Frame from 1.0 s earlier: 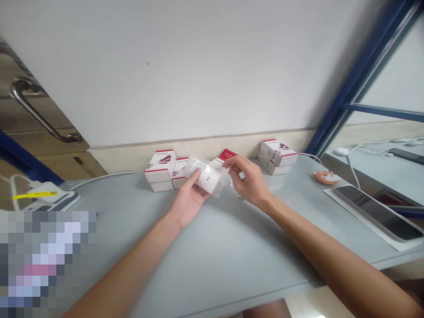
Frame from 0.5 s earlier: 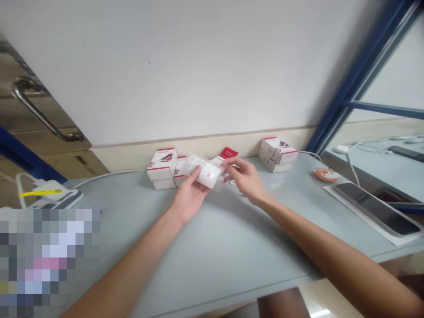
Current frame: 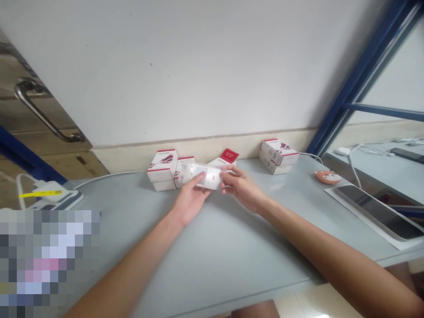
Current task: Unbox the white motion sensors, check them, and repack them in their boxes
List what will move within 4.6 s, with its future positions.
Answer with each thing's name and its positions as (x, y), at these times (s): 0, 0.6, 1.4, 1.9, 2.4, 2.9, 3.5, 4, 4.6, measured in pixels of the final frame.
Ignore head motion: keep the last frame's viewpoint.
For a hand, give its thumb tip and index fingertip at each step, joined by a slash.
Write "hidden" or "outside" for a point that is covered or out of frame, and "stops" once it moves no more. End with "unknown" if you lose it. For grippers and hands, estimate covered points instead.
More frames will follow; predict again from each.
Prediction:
white motion sensor: (205, 177) (204, 177) (204, 176) (212, 171) (210, 176) (213, 174) (215, 178) (211, 185) (209, 189)
clear plastic bag: (200, 175) (200, 175) (200, 174) (209, 170) (209, 175) (212, 174) (217, 177) (212, 184) (208, 189)
left hand: (206, 172)/(207, 167) (207, 172)/(208, 166) (206, 171)/(206, 166) (219, 185)/(203, 161) (210, 182)/(200, 165) (215, 189)/(201, 157) (221, 187)/(213, 170) (210, 174)/(219, 181) (209, 199)/(226, 198)
right hand: (218, 173)/(221, 172) (217, 171)/(217, 175) (220, 168)/(221, 170) (228, 171)/(231, 168) (224, 169)/(227, 170) (227, 175)/(228, 171) (228, 161)/(230, 167) (226, 168)/(231, 173) (232, 168)/(222, 166)

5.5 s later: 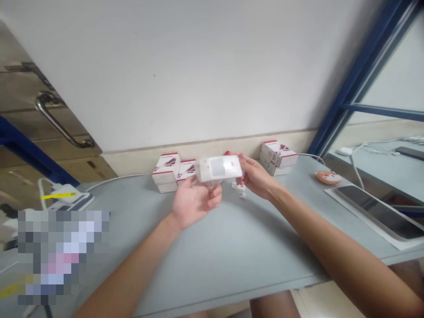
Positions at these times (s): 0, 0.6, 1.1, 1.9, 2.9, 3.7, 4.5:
white motion sensor: (220, 168) (255, 141) (221, 152) (211, 161) hidden hidden hidden
clear plastic bag: (219, 168) (253, 140) (219, 150) (210, 155) hidden hidden hidden
red and white sensor box: (224, 164) (225, 164) (215, 197) (207, 197) (207, 196) (206, 184) (208, 183)
white mounting bracket: (238, 185) (238, 185) (238, 185) (238, 185) (238, 185) (235, 185) (210, 185)
left hand: (203, 176)/(214, 182) (228, 168)/(221, 156) (210, 182)/(220, 182) (197, 178)/(218, 180) (202, 178)/(217, 181) (205, 189)/(205, 168) (220, 200)/(219, 180)
right hand: (237, 153)/(227, 159) (269, 135)/(264, 140) (236, 157)/(235, 158) (225, 172)/(220, 159) (224, 168)/(218, 176) (235, 188)/(235, 187) (220, 186)/(207, 188)

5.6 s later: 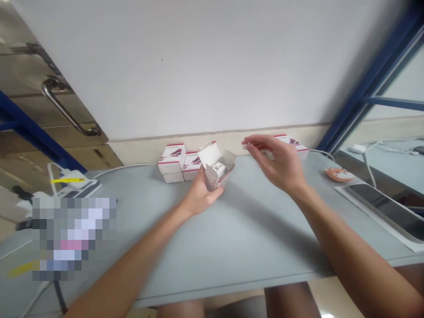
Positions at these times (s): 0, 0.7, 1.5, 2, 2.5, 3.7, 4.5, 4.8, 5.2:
red and white sensor box: (217, 170) (212, 170) (219, 180) (220, 178) (221, 181) (191, 155) stops
red and white sensor box: (293, 144) (293, 144) (293, 144) (293, 144) (293, 144) (293, 144) (279, 142) (222, 173) (222, 180)
left hand: (224, 186)/(219, 163) (223, 185)/(215, 162) (221, 185)/(218, 169) (217, 177)/(206, 161) (215, 173)/(214, 167) (159, 161)/(166, 159) (213, 176)/(211, 168) (212, 165)/(215, 164) (230, 179)/(222, 169)
right hand: (247, 152)/(242, 147) (228, 170)/(224, 148) (235, 162)/(229, 157) (228, 167)/(223, 161) (225, 178)/(222, 174) (196, 167)/(187, 160) (276, 144)/(283, 140) (237, 166)/(221, 174) (231, 165)/(227, 159)

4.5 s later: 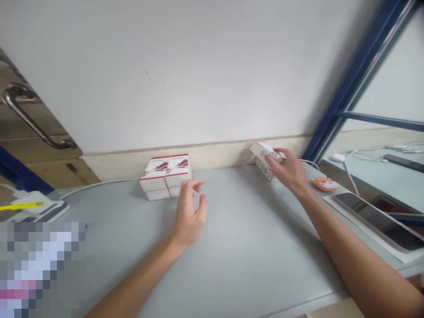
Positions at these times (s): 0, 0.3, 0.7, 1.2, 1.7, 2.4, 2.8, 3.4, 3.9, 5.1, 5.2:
red and white sensor box: (268, 154) (210, 190) (210, 200) (212, 199) (224, 202) (213, 204) (214, 203) (217, 210) (219, 208) (208, 187) (207, 184)
white mounting bracket: hidden hidden hidden hidden hidden hidden hidden hidden hidden (240, 159) (236, 176)
left hand: (201, 193)/(200, 183) (200, 181)/(204, 179) (220, 196)/(212, 184) (221, 200)/(213, 186) (223, 213)/(223, 191) (219, 205)/(205, 190) (217, 204)/(203, 188) (219, 203)/(204, 186) (218, 202)/(201, 184) (210, 197)/(208, 189) (207, 196)/(208, 190)
right hand: (266, 156)/(272, 151) (227, 181)/(210, 190) (220, 181)/(216, 174) (221, 184)/(217, 180) (232, 163)/(230, 172) (223, 191)/(218, 187) (224, 188)/(215, 183) (225, 187)/(216, 184) (224, 184)/(223, 178) (242, 164)/(241, 164) (240, 174)/(239, 176)

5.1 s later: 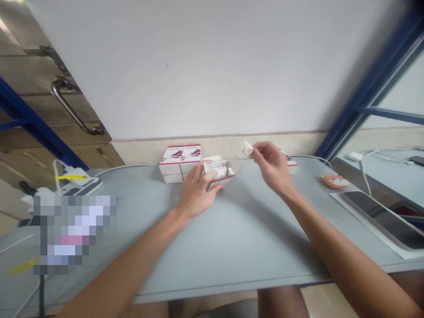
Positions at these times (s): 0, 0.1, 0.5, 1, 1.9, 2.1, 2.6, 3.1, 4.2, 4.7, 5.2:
white mounting bracket: (248, 148) (243, 165) (241, 180) stops
small white swivel mount: (230, 171) (229, 170) (229, 174) (231, 175) hidden hidden hidden (245, 173) stops
white motion sensor: hidden hidden hidden hidden hidden hidden hidden (263, 151) (233, 191) (227, 191) (224, 189)
clear plastic bag: hidden hidden hidden hidden hidden hidden hidden (260, 152) (235, 180) (253, 161) (264, 159)
left hand: (218, 183)/(217, 175) (216, 182)/(217, 176) (210, 182)/(224, 179) (211, 183)/(226, 179) (213, 182)/(227, 180) (221, 187)/(234, 186) (222, 187)/(223, 166) (217, 177)/(217, 166) (233, 184)/(237, 185) (233, 195)/(233, 179) (219, 179)/(234, 181)
right hand: (249, 155)/(249, 155) (247, 165)/(246, 166) (246, 170)/(242, 169) (232, 179)/(231, 174) (234, 170)/(231, 171) (230, 173)/(228, 174) (239, 163)/(239, 169) (275, 142)/(279, 151) (242, 159)/(242, 164) (267, 149)/(271, 152) (258, 157)/(258, 155)

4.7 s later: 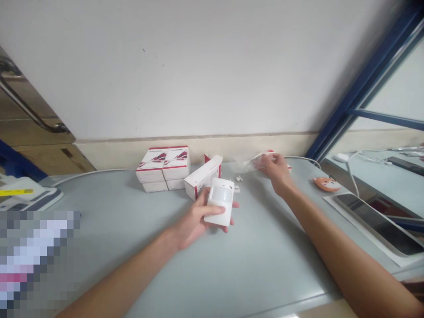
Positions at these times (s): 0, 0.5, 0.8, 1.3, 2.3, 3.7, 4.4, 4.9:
clear plastic bag: (246, 165) (259, 164) (262, 168) stops
left hand: (227, 208)/(225, 187) (210, 188)/(226, 190) (208, 192)/(227, 192) (211, 199)/(226, 198) (215, 198)/(226, 211) (211, 189)/(227, 204) (205, 194)/(223, 199) (206, 195)/(222, 197)
right hand: (261, 152)/(265, 155) (252, 161)/(252, 159) (227, 174)/(222, 182) (241, 161)/(243, 170) (261, 150)/(262, 155) (241, 165)/(247, 174) (229, 171)/(232, 182) (230, 173)/(230, 176)

